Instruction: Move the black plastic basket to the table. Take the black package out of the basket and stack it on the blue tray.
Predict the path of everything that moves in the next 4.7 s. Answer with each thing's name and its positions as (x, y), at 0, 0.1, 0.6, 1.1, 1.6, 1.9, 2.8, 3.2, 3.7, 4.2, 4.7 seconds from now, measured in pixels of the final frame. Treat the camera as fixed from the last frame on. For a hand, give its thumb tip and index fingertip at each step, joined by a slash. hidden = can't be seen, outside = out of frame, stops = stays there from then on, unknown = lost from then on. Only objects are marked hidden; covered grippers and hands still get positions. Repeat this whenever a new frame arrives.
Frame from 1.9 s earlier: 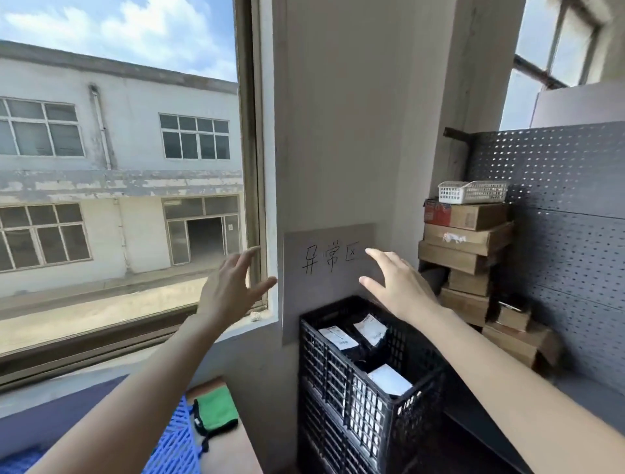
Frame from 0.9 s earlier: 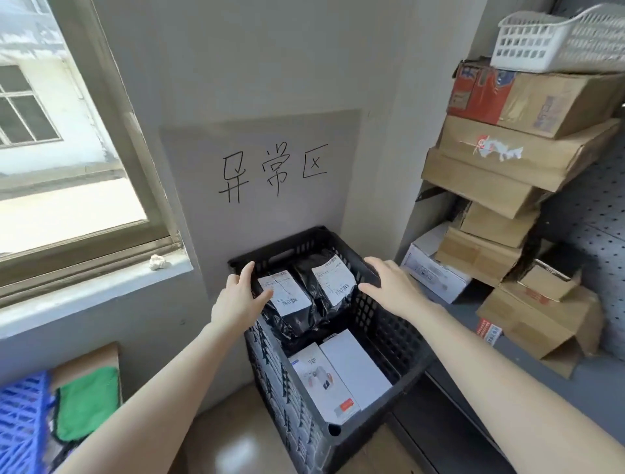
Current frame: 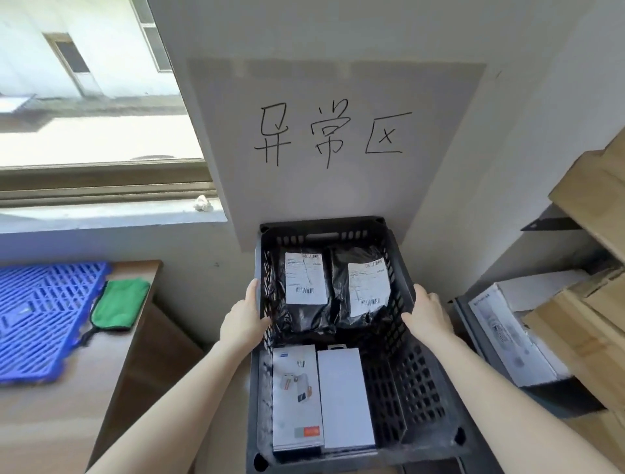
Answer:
black plastic basket: (347, 352) (346, 350) (345, 352) (339, 364) (247, 421) outside outside outside outside outside outside
left hand: (268, 316)/(251, 278) (266, 316)/(251, 277) (260, 322)/(255, 291) (229, 338)/(221, 301) (36, 442)/(25, 383) outside outside outside outside outside outside
right hand: (407, 312)/(418, 285) (414, 310)/(419, 288) (412, 307)/(414, 288) (410, 307)/(415, 284) (328, 358)/(336, 318) (166, 427)/(174, 388) outside outside outside outside outside

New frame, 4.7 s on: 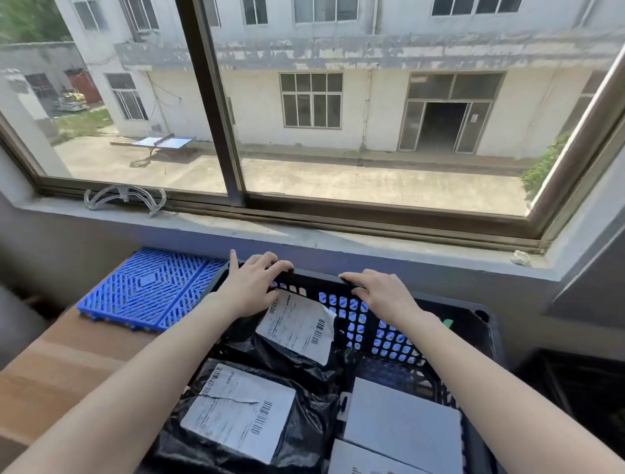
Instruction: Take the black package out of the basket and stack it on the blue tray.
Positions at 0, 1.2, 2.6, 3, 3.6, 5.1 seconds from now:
black plastic basket: (337, 396) (445, 438) stops
black package with white label: (293, 329) (320, 336) (333, 310) (243, 275) (106, 270) (110, 265)
left hand: (280, 287)/(291, 262) (279, 364)/(281, 310) (279, 344)/(280, 302) (163, 311)/(159, 263) (52, 297)/(61, 263) (95, 281)/(113, 257)
right hand: (354, 282)/(341, 268) (330, 350)/(365, 319) (340, 345)/(389, 315) (250, 305)/(312, 283) (106, 290)/(169, 272) (107, 287)/(128, 267)

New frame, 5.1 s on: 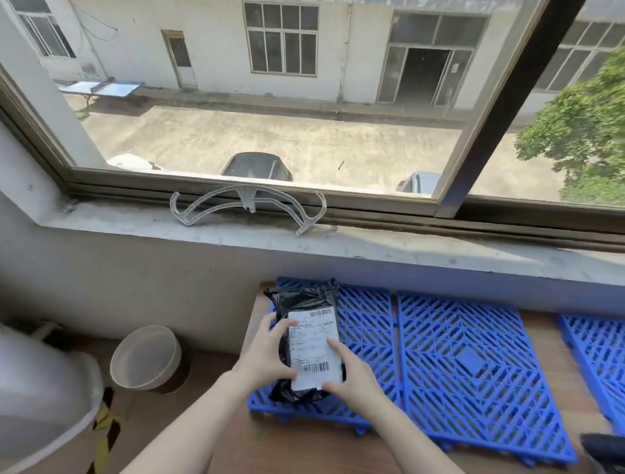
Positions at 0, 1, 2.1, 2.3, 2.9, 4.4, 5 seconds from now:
black package with white label: (308, 342) (297, 321) (290, 304) stops
left hand: (297, 376)/(300, 325) (272, 343)/(276, 320) outside outside outside outside outside/(454, 390)
right hand: (324, 385)/(328, 338) (294, 358)/(306, 321) outside outside outside outside (557, 472)/(543, 426)

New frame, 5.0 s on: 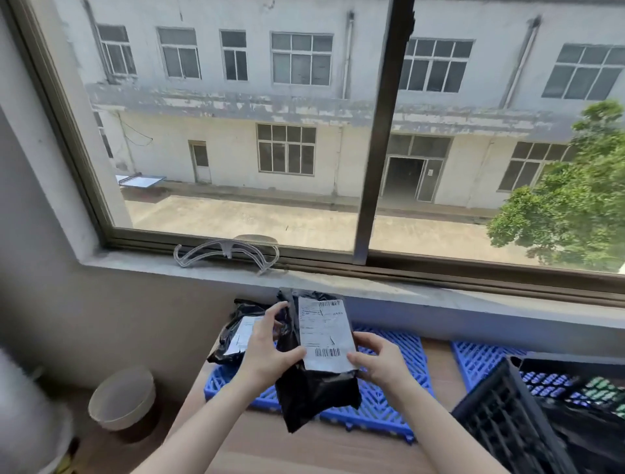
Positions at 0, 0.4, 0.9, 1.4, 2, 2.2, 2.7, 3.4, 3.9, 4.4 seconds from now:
black package with pen-marked label: (320, 347) (277, 331) (250, 332) (247, 334) (251, 331) (251, 330) (246, 325) stops
black package with barcode label: (582, 443) (582, 443) (582, 443) (582, 443) (582, 443) (582, 443) (582, 443) (582, 443) (596, 452) (582, 448)
left hand: (305, 349)/(290, 304) (267, 328)/(256, 296) (240, 339)/(237, 309) (234, 333)/(236, 310) (239, 339)/(242, 317) (239, 328)/(240, 312) (303, 305)/(305, 289) outside outside/(589, 419) outside/(585, 415)
right hand: (350, 360)/(348, 340) (300, 333)/(301, 317) (267, 336)/(271, 314) (250, 343)/(262, 319) (247, 340)/(258, 324) (251, 333)/(262, 319) (348, 314)/(354, 301) outside outside (617, 450)/(619, 435)

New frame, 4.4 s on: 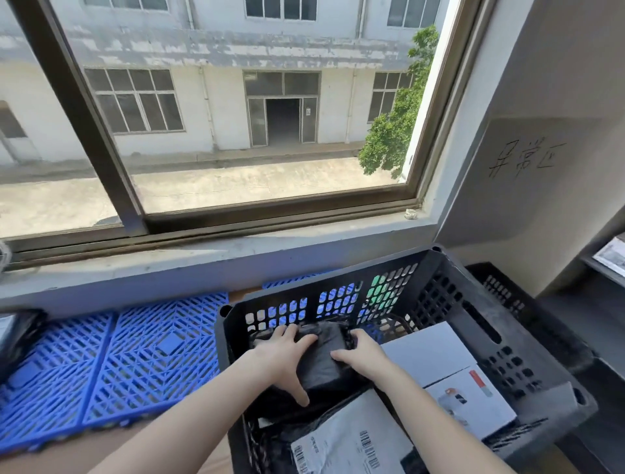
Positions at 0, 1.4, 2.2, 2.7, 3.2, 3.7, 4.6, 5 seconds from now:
black package with barcode label: (312, 360) (252, 295) (23, 334) (8, 328) (42, 347) (57, 348) stops
left hand: (305, 401)/(315, 330) (222, 279)/(178, 239) outside outside (9, 376)/(17, 334) (21, 365)/(36, 334) (29, 341)/(39, 315) (101, 312)/(104, 281)
right hand: (327, 354)/(348, 333) (274, 296)/(276, 260) (43, 332)/(60, 296) (16, 344)/(30, 289) (48, 361)/(69, 318) (63, 354)/(82, 323) (59, 334)/(74, 303) (133, 289)/(148, 257)

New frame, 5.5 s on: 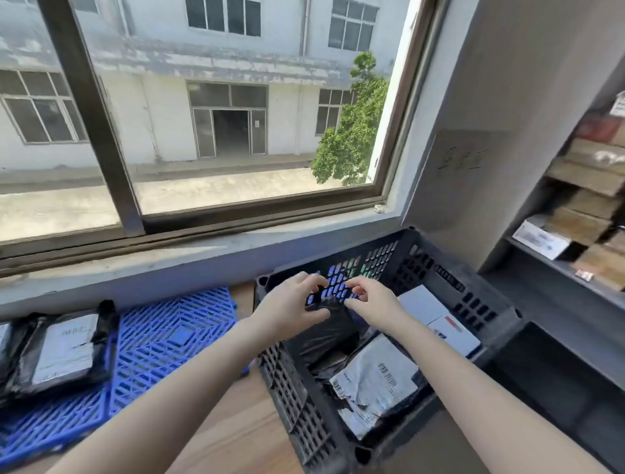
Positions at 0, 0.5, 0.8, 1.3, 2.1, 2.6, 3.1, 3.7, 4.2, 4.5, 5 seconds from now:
black package with torn label: (376, 383) (381, 384) (396, 392) (415, 362) (326, 308) (26, 351) outside (35, 332) (34, 329) (27, 329) (25, 330)
left hand: (329, 309)/(327, 280) (352, 388)/(357, 335) (360, 395)/(352, 339) (369, 373)/(359, 315) (310, 322)/(265, 279) (89, 383)/(24, 317) (6, 359)/outside (30, 366)/(37, 334) (26, 358)/(34, 332) (23, 363)/(34, 342) (43, 321)/(50, 305)
right hand: (345, 298)/(345, 282) (378, 380)/(356, 338) (379, 385)/(361, 355) (385, 343)/(392, 332) (320, 289)/(323, 283) (109, 345)/(91, 318) (51, 336)/(44, 298) (76, 352)/(81, 318) (66, 344)/(85, 313) (68, 345)/(74, 327) (84, 309)/(95, 292)

